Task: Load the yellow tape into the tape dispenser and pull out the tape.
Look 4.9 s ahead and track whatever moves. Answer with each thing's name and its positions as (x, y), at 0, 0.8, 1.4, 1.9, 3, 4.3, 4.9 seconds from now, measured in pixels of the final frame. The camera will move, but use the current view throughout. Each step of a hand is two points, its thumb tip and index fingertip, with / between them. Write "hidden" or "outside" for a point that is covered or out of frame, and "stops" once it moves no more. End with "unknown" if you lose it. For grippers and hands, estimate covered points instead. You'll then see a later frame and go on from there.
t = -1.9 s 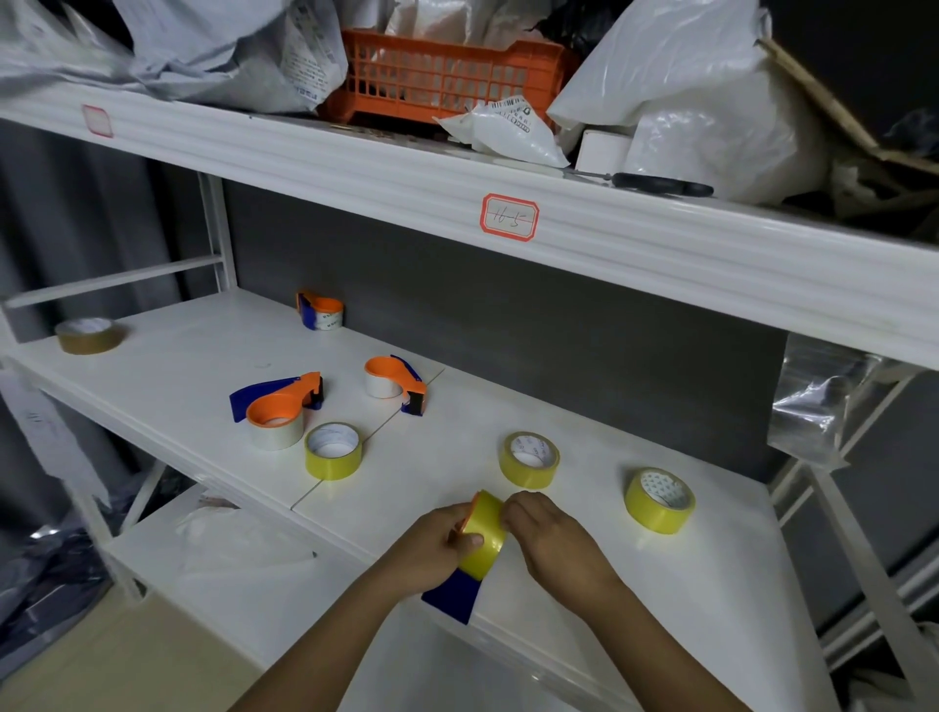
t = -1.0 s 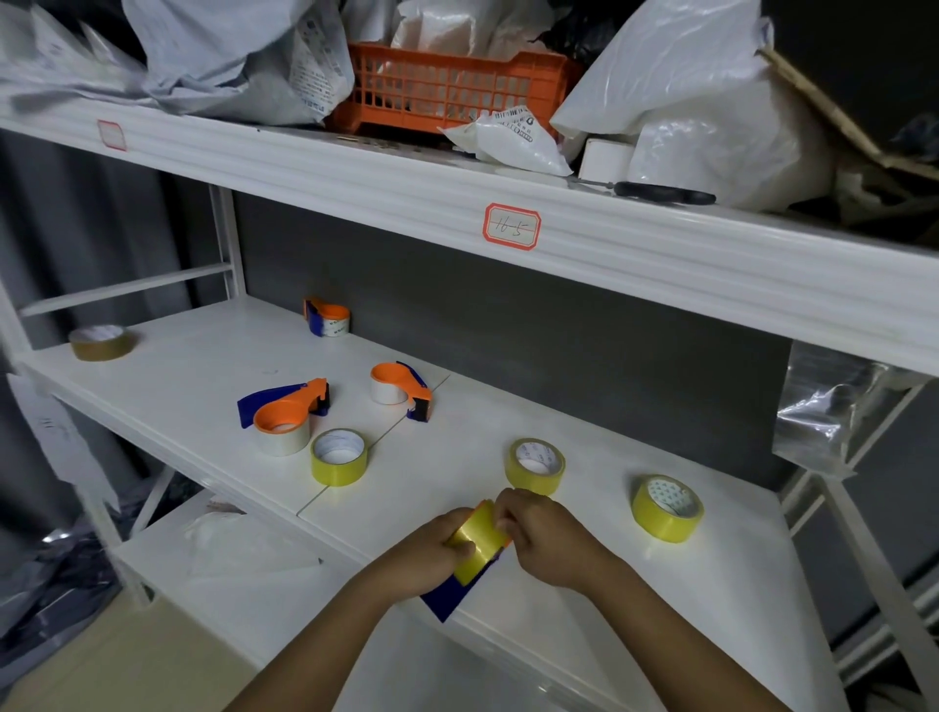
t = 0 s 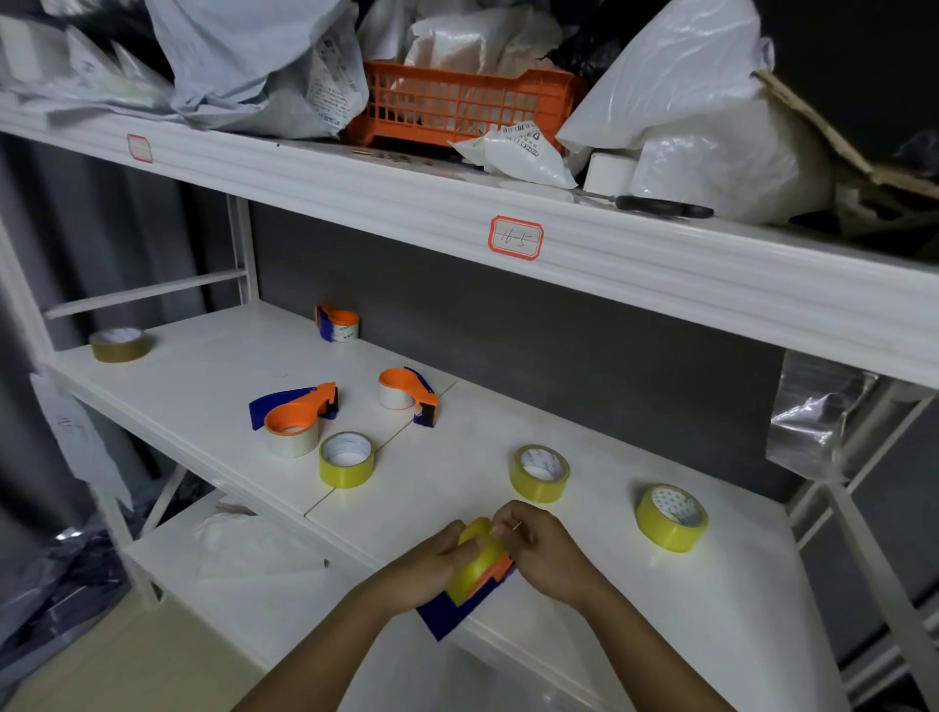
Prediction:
orange and blue tape dispenser: (469, 590) (477, 589) (476, 588) (484, 595) (501, 586) (492, 581) (503, 572)
left hand: (484, 528)/(483, 524) (493, 529)/(489, 524) (487, 540)/(484, 541) (492, 576)/(475, 531) (494, 571)/(476, 535) (489, 572)/(468, 528) (483, 576)/(462, 531)
right hand: (498, 523)/(493, 538) (491, 530)/(490, 544) (503, 520)/(495, 532) (507, 540)/(495, 544) (472, 526)/(490, 542) (510, 529)/(510, 542) (537, 543)/(532, 550)

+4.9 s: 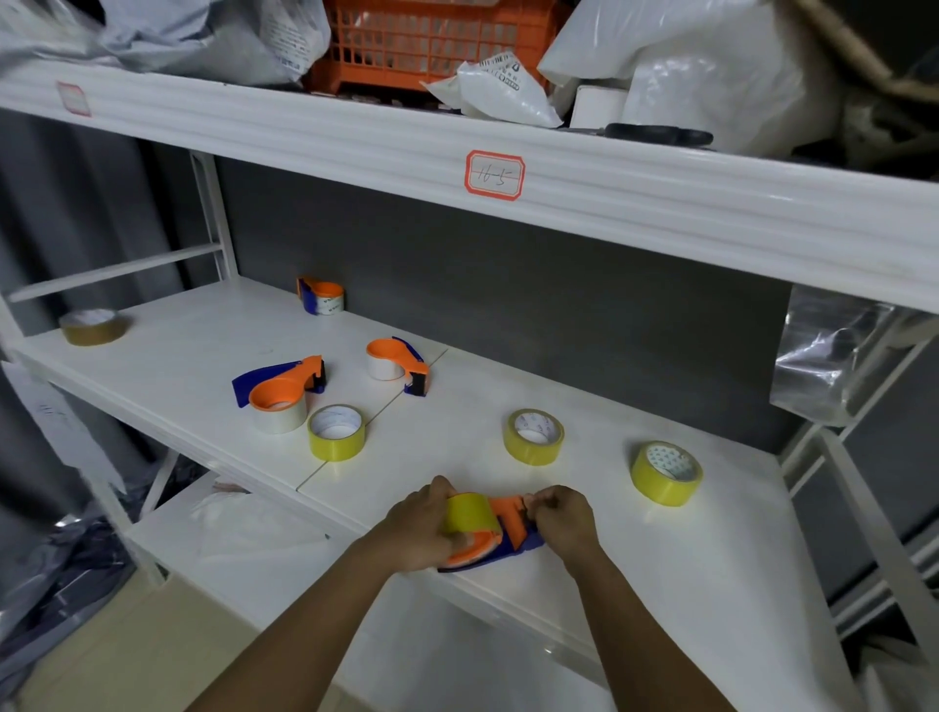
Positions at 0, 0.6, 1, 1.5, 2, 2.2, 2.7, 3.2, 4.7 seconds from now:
orange and blue tape dispenser: (499, 534) (503, 538) (511, 536) (515, 538) (518, 523) (523, 491) (494, 463) (482, 434) (467, 404)
yellow tape roll: (471, 518) (476, 529) (480, 530) (481, 533) (483, 519) (478, 500) (448, 465) (430, 443) (417, 421)
left hand: (479, 540)/(457, 497) (483, 504)/(465, 503) (506, 503)/(473, 513) (500, 510)/(485, 517) (503, 494)/(491, 508) (493, 482)/(473, 498) (457, 428)/(442, 450) (434, 408)/(410, 442) (414, 376)/(407, 404)
right hand: (533, 504)/(528, 511) (538, 495)/(537, 508) (546, 502)/(541, 507) (552, 503)/(551, 511) (564, 496)/(562, 502) (576, 475)/(574, 481) (557, 422)/(554, 432) (574, 407)/(571, 420) (556, 369)/(550, 376)

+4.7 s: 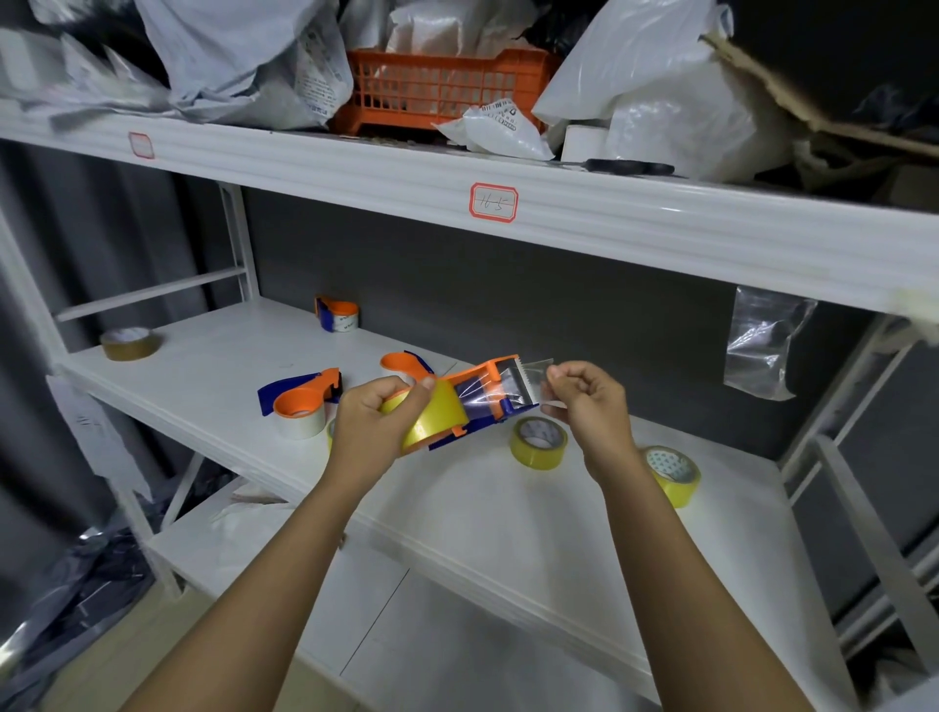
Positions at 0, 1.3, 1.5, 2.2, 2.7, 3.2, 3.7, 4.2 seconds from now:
orange and blue tape dispenser: (474, 398) (454, 417) (449, 418) (442, 400) (433, 393) (426, 386) (420, 379) (422, 376)
yellow tape roll: (430, 413) (423, 425) (419, 429) (410, 411) (400, 406) (394, 399) (386, 390) (389, 388)
left hand: (427, 374)/(422, 397) (411, 395)/(411, 405) (404, 396)/(407, 401) (401, 362)/(397, 384) (385, 359)/(385, 381) (381, 354)/(379, 376) (375, 348)/(373, 372) (375, 348)/(374, 368)
right hand: (553, 369)/(547, 375) (524, 378)/(518, 388) (520, 381)/(514, 389) (504, 366)/(503, 359) (507, 357)/(500, 352) (470, 361)/(465, 361) (474, 351)/(474, 345) (475, 351)/(469, 346)

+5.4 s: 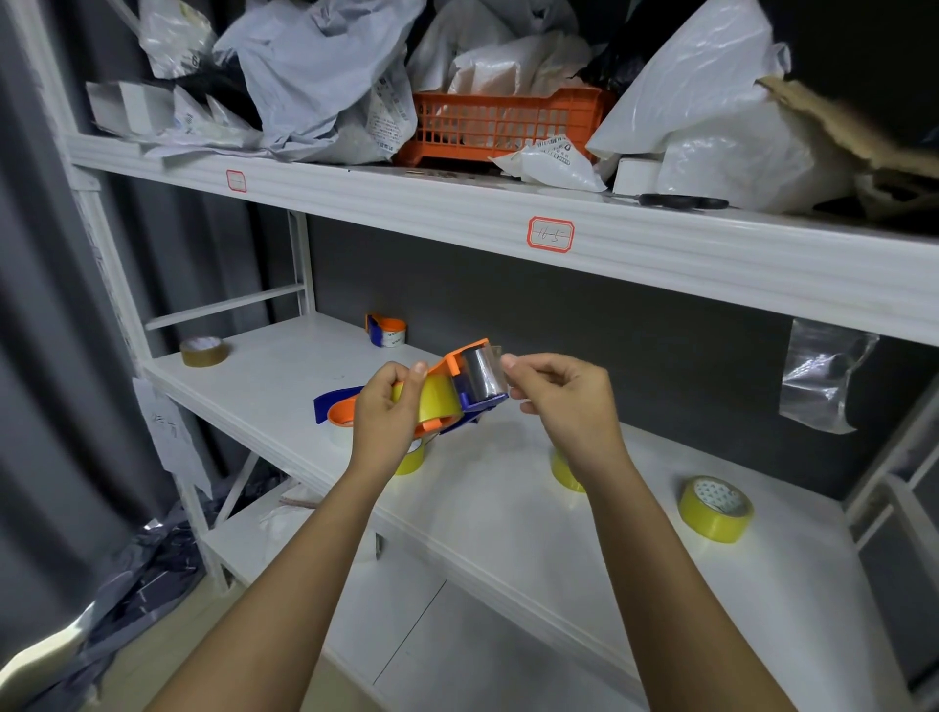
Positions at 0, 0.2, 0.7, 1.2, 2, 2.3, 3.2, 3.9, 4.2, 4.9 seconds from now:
orange and blue tape dispenser: (464, 386) (463, 386) (461, 385) (457, 384) (451, 383) (452, 396) (381, 412) (291, 376) (258, 334) (239, 327)
yellow tape roll: (433, 398) (432, 398) (429, 397) (428, 396) (429, 394) (435, 418) (355, 439) (267, 417) (236, 366) (213, 338)
left hand: (417, 358)/(418, 382) (416, 358)/(417, 382) (414, 357)/(414, 381) (412, 358)/(414, 380) (410, 352)/(418, 384) (419, 363)/(432, 382) (349, 382)/(364, 401) (238, 368)/(276, 387) (210, 323)/(234, 346) (169, 316)/(177, 327)
right hand: (511, 355)/(508, 362) (509, 358)/(505, 359) (513, 355)/(501, 356) (508, 355)/(505, 360) (474, 360)/(472, 362) (483, 362)/(473, 372) (400, 367)/(396, 367) (243, 396)/(283, 374) (229, 348)/(243, 345) (211, 316)/(222, 331)

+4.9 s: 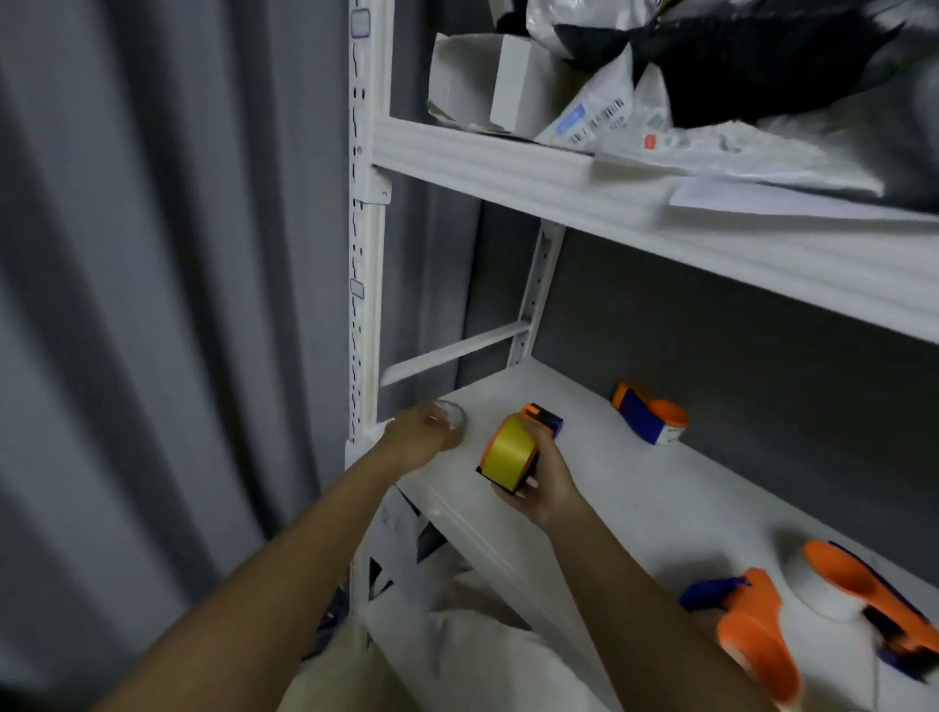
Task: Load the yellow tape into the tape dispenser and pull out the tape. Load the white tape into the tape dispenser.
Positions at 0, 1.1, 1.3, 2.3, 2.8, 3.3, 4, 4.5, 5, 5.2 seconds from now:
orange and blue tape dispenser: (534, 430) (494, 382) (497, 384) (496, 393) stops
yellow tape roll: (509, 451) (472, 394) (471, 390) stops
orange and blue tape dispenser: (748, 624) (748, 624) (748, 624) (713, 593) (732, 573) (746, 555) (753, 532) (795, 553) (766, 525) (779, 530)
white tape roll: hidden hidden hidden hidden (725, 604) (768, 605) (748, 599) (827, 651) (789, 612) (775, 597)
left hand: (475, 425)/(457, 421) (436, 382)/(440, 379) (437, 381)/(440, 383) (622, 487)/(635, 478) (682, 566)/(696, 554) (746, 529)/(732, 521) (745, 522)/(751, 512) (821, 581)/(794, 573) (802, 566)/(778, 542) (821, 555)/(790, 536)
right hand: (519, 423)/(513, 435) (474, 366)/(480, 384) (476, 364)/(488, 379) (682, 586)/(715, 587) (740, 601)/(740, 607) (843, 602)/(789, 570) (861, 600)/(798, 587) (860, 621)/(839, 600) (802, 605)/(805, 603) (798, 602)/(793, 595)

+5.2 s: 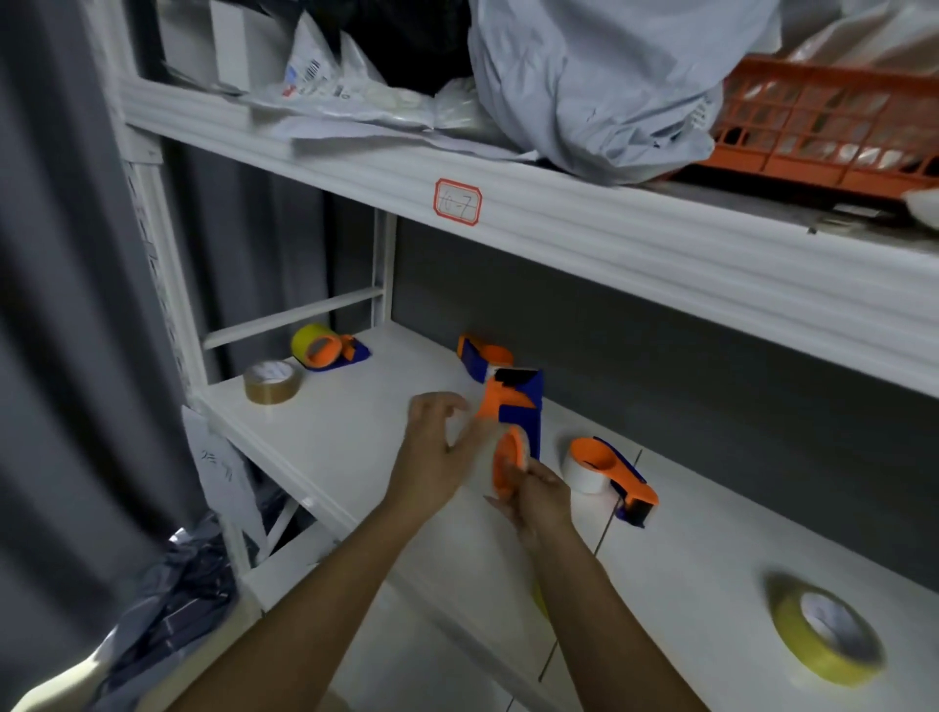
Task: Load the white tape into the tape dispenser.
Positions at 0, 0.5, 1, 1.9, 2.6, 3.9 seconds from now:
orange and blue tape dispenser: (511, 418) (517, 402) (522, 390) (457, 394) (187, 364) (211, 333)
white tape roll: (484, 462) (492, 466) (512, 452) (479, 458) (202, 378) hidden
left hand: (483, 415)/(475, 408) (482, 393)/(498, 422) (486, 386)/(507, 417) (427, 382)/(447, 420) (191, 360)/(200, 384) (266, 354)/(266, 375)
right hand: (502, 464)/(499, 459) (489, 433)/(490, 424) (474, 491)/(501, 413) (456, 493)/(489, 417) (283, 410)/(335, 377) (322, 472)/(370, 427)

